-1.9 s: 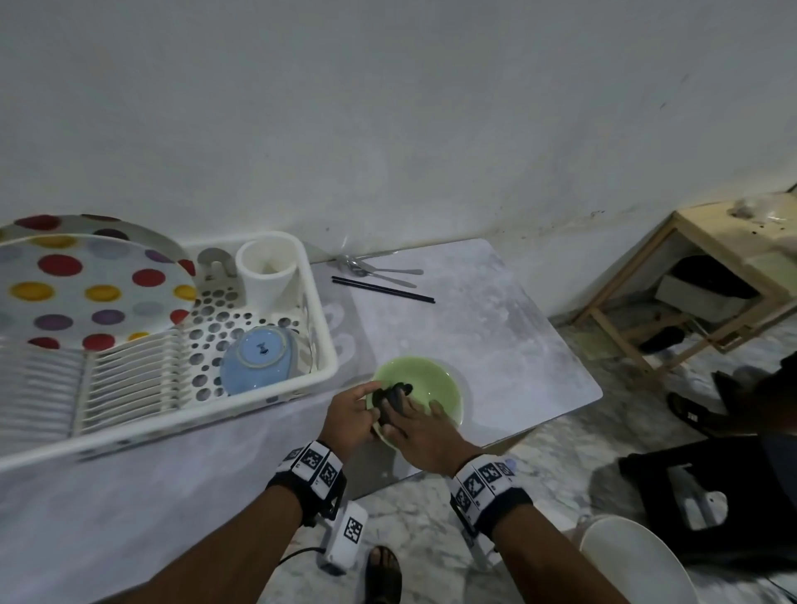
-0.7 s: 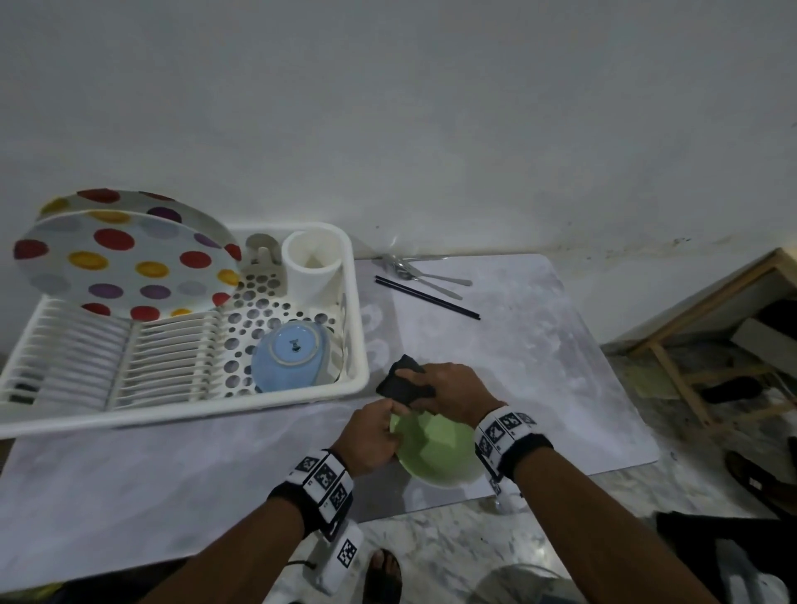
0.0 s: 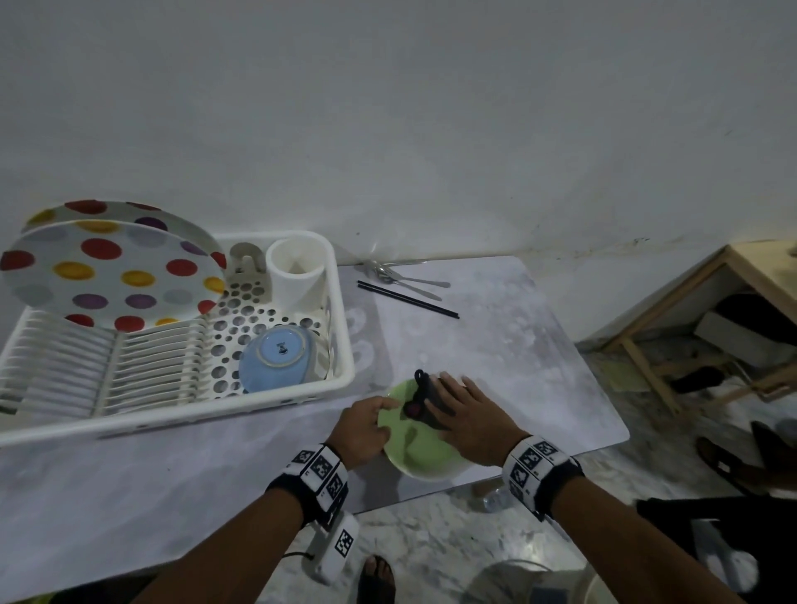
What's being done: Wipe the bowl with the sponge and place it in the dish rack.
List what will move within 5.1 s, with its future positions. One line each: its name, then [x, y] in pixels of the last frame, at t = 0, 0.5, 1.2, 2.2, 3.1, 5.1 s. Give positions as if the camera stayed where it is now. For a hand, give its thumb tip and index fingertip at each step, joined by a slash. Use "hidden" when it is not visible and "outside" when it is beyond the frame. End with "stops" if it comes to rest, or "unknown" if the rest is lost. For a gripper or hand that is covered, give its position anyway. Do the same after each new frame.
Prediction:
green bowl: [418, 436] [429, 415] [428, 425] [444, 402] [423, 329] [293, 330]
dark sponge cloth: [423, 400] [407, 451] [464, 412] [490, 390] [480, 330] [375, 319]
left hand: [383, 433]/[397, 410] [377, 436]/[398, 410] [404, 440]/[411, 408] [435, 405]/[460, 395] [382, 307]/[392, 288] [254, 315]/[255, 301]
right hand: [438, 436]/[434, 410] [405, 485]/[399, 447] [464, 429]/[460, 399] [489, 391]/[504, 358] [470, 352]/[498, 313] [376, 307]/[356, 292]

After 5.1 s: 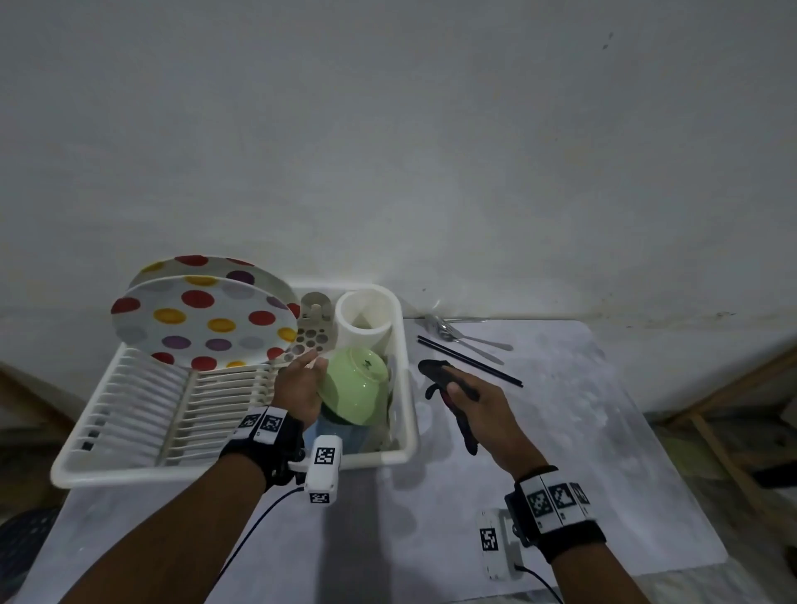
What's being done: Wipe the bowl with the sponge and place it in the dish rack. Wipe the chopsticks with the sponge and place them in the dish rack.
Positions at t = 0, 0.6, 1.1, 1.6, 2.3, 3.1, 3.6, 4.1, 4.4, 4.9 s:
green bowl: [354, 385] [345, 409] stops
dark sponge cloth: [451, 396] [436, 414] [483, 440] [552, 374] [572, 378] [582, 390] [519, 441] [468, 480] [470, 477] [482, 447]
pair of black chopsticks: [470, 361] [470, 361] [470, 361] [470, 361] [505, 343] [553, 331] [538, 358] [474, 439] [467, 473] [490, 428]
left hand: [321, 369]/[322, 353] [323, 385]/[325, 396] [362, 374]/[366, 364] [465, 355]/[464, 346] [483, 370]/[489, 365] [514, 357]/[515, 355] [505, 341]/[509, 334] [472, 375]/[471, 366] [472, 409]/[463, 402] [471, 484]/[470, 470]
right hand: [451, 382]/[433, 365] [436, 394]/[423, 376] [488, 415]/[473, 399] [556, 363]/[543, 342] [576, 367]/[562, 350] [583, 380]/[573, 360] [512, 433]/[504, 405] [450, 473]/[445, 450] [452, 461]/[450, 442] [471, 429]/[472, 406]

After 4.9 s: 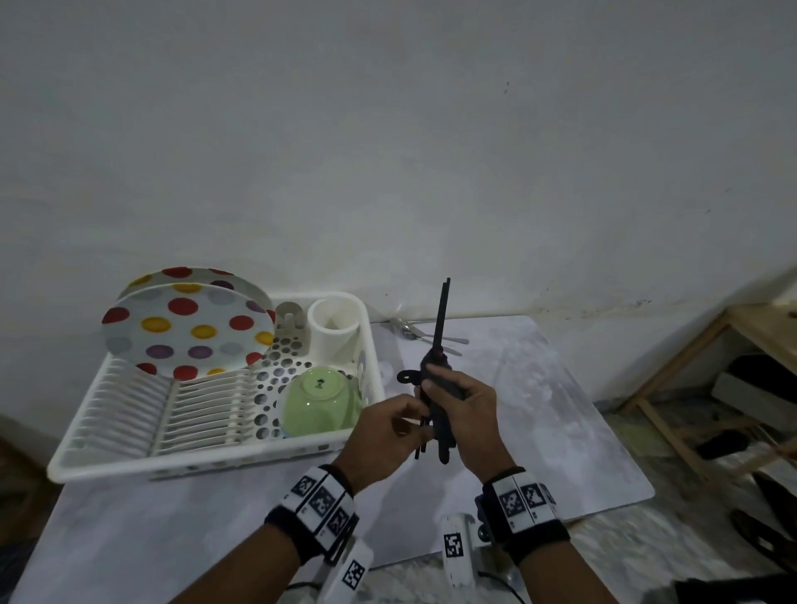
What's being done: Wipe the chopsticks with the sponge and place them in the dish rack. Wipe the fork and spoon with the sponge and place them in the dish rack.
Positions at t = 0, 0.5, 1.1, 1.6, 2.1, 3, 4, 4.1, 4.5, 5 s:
dark sponge cloth: [437, 399] [449, 352] [428, 306] [448, 334] [475, 366] [491, 342] [492, 334] [499, 335] [501, 329] [439, 384]
pair of black chopsticks: [433, 364] [433, 386] [407, 362] [317, 247] [335, 281] [361, 290] stops
metal fork and spoon: [426, 336] [426, 336] [426, 336] [426, 336] [426, 336] [426, 336] [434, 341] [437, 338] [457, 323] [427, 376]
left hand: [431, 431]/[429, 421] [422, 448]/[425, 435] [398, 417]/[400, 406] [325, 289]/[326, 277] [335, 311]/[338, 310] [414, 322]/[413, 318] [417, 325]/[418, 321] [421, 320]/[423, 316] [435, 289]/[441, 283] [416, 325]/[424, 317]
right hand: [427, 387]/[426, 367] [439, 343]/[440, 324] [416, 295]/[415, 275] [448, 319]/[445, 305] [473, 355]/[468, 344] [490, 330]/[484, 321] [492, 324]/[488, 315] [499, 324]/[494, 315] [499, 319]/[493, 307] [427, 385]/[427, 359]

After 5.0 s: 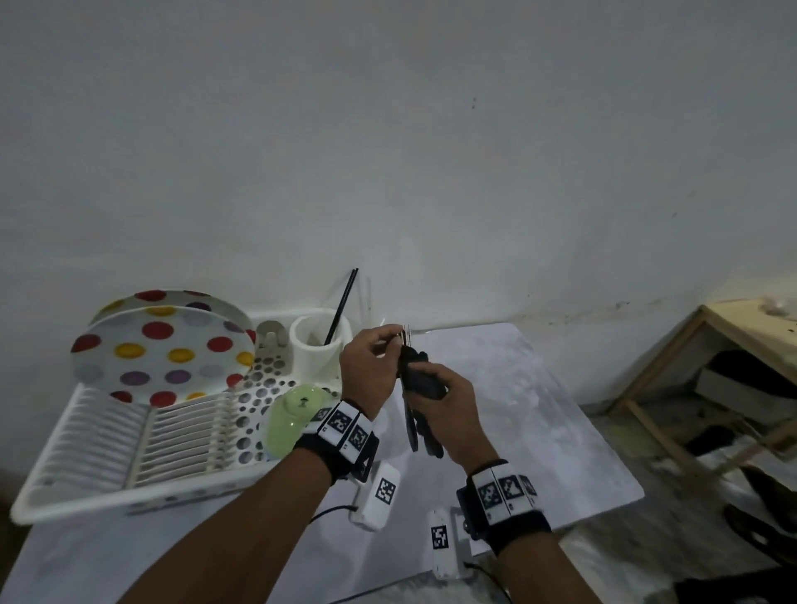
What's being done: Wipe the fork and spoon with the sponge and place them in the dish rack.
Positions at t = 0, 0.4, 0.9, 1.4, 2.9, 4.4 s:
dark sponge cloth: [421, 396] [421, 383] [431, 416] [410, 417] [423, 368] [446, 361]
metal fork and spoon: [408, 389] [405, 374] [398, 350] [397, 365] [405, 390] [326, 298]
left hand: [396, 337]/[403, 329] [404, 328]/[402, 316] [388, 311]/[393, 299] [395, 329]/[405, 323] [401, 417]/[404, 413] [329, 326]/[336, 319]
right hand: [409, 397]/[408, 371] [407, 377]/[407, 354] [419, 392]/[411, 376] [392, 402]/[386, 382] [414, 355]/[416, 338] [439, 352]/[436, 340]

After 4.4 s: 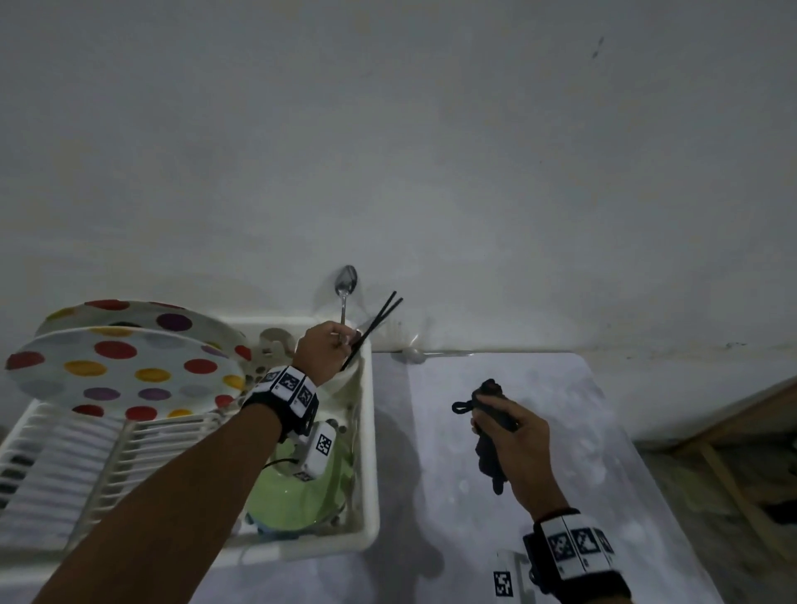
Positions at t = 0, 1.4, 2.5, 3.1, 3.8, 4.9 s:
dark sponge cloth: [489, 432] [513, 387] [455, 493] [357, 557] [388, 535] [395, 469]
metal fork and spoon: [344, 311] [355, 345] stops
metal spoon: [436, 355] [431, 353] [430, 400] [359, 512] [391, 500] [304, 542]
left hand: [343, 348]/[352, 341] [415, 356]/[414, 348] [416, 337]/[437, 334] [355, 431]/[384, 421] [351, 576]/[371, 555] [303, 578]/[315, 550]
right hand: [481, 415]/[480, 399] [506, 373]/[505, 360] [444, 480]/[434, 463] [341, 515]/[340, 487] [377, 488]/[381, 465] [378, 438]/[374, 426]

